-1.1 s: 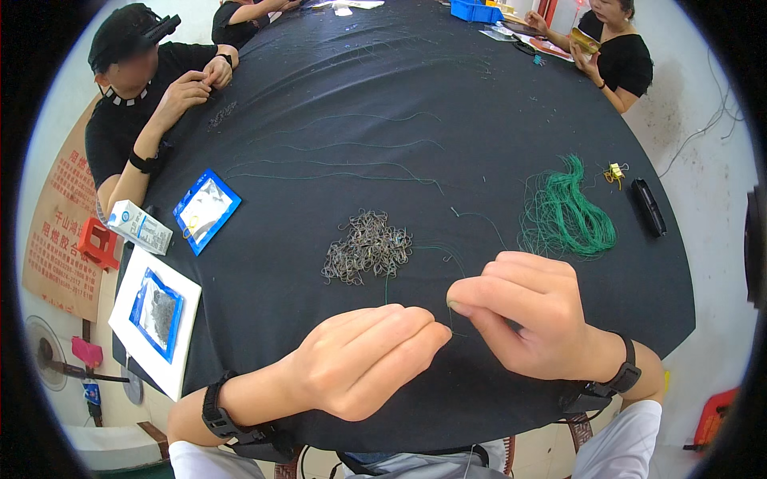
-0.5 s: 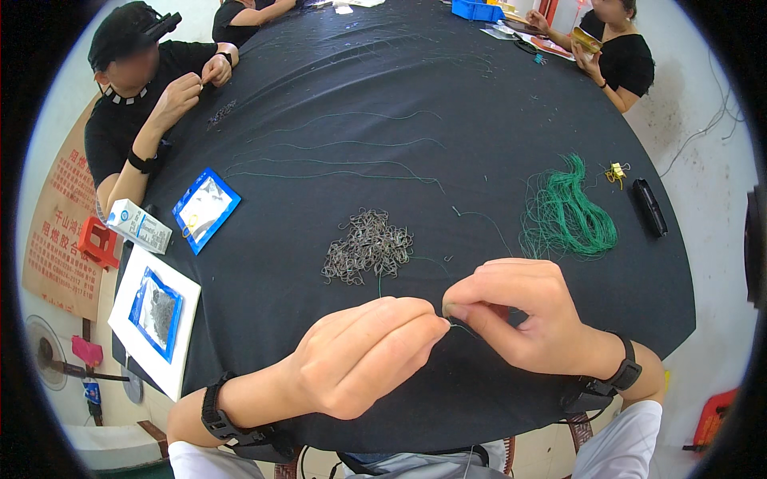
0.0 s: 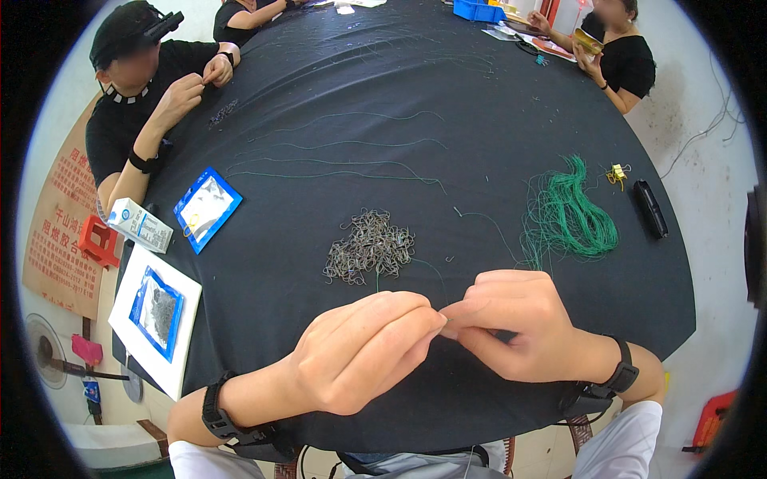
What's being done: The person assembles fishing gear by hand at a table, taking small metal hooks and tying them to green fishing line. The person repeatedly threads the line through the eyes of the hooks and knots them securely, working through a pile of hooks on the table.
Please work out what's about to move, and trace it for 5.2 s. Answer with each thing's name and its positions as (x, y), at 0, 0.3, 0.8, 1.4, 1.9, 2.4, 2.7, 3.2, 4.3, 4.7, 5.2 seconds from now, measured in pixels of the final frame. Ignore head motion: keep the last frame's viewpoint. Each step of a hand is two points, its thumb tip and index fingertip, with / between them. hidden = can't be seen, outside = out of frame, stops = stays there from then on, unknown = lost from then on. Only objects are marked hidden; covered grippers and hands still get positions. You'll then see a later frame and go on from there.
strand of green fishing line: (441, 292) (460, 312) (456, 333) (460, 311) (456, 329) (450, 302) (482, 286) (457, 330) (456, 333) (446, 331) (462, 310)
small metal fishing hook: hidden hidden hidden hidden hidden hidden hidden hidden hidden (449, 330) (444, 312)
left hand: (419, 323)/(430, 314) (419, 332)/(428, 309) (423, 345)/(430, 327) (420, 324)/(430, 313) (423, 333)/(434, 323) (418, 323)/(425, 313) (423, 338)/(433, 319) (424, 336)/(438, 322) (427, 337)/(439, 330) (431, 321)/(434, 316) (421, 313)/(425, 307)
right hand: (454, 330)/(449, 326) (477, 347)/(461, 332) (462, 323)/(457, 315) (479, 346)/(463, 330) (464, 318)/(463, 312) (458, 340)/(453, 334) (483, 333)/(472, 324) (462, 318)/(459, 310) (471, 320)/(465, 312) (448, 331)/(438, 343) (477, 274)/(469, 276)

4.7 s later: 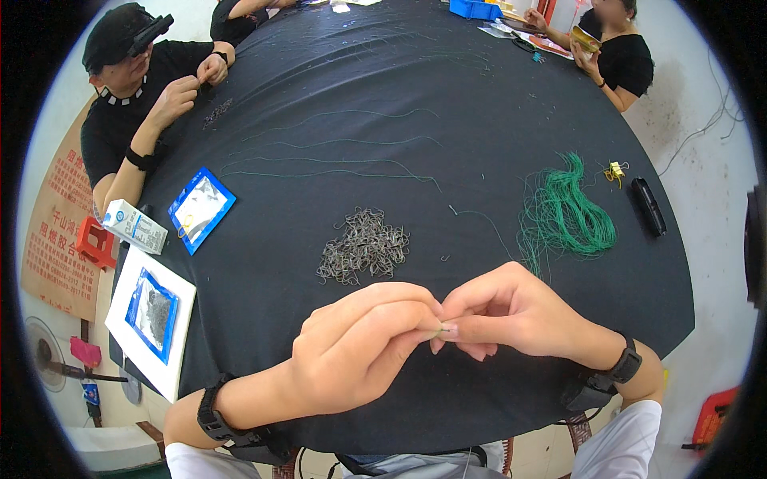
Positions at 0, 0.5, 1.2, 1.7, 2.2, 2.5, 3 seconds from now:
strand of green fishing line: (442, 332) (459, 311) (455, 299) (448, 307) (435, 300) (441, 302) (460, 264)
small metal fishing hook: (445, 331) (440, 312) (445, 301) hidden hidden hidden (437, 286)
left hand: (427, 322)/(429, 317) (417, 313)/(420, 307) (425, 311)/(435, 292) (431, 325)/(438, 290) (432, 329)/(435, 313) (429, 310)/(429, 301) (425, 288)/(429, 291)
right hand: (444, 332)/(434, 344) (473, 274)/(465, 276) (478, 295)/(458, 307) (465, 313)/(455, 314) (463, 315)/(452, 310) (462, 307)/(454, 298) (549, 180)/(523, 191)

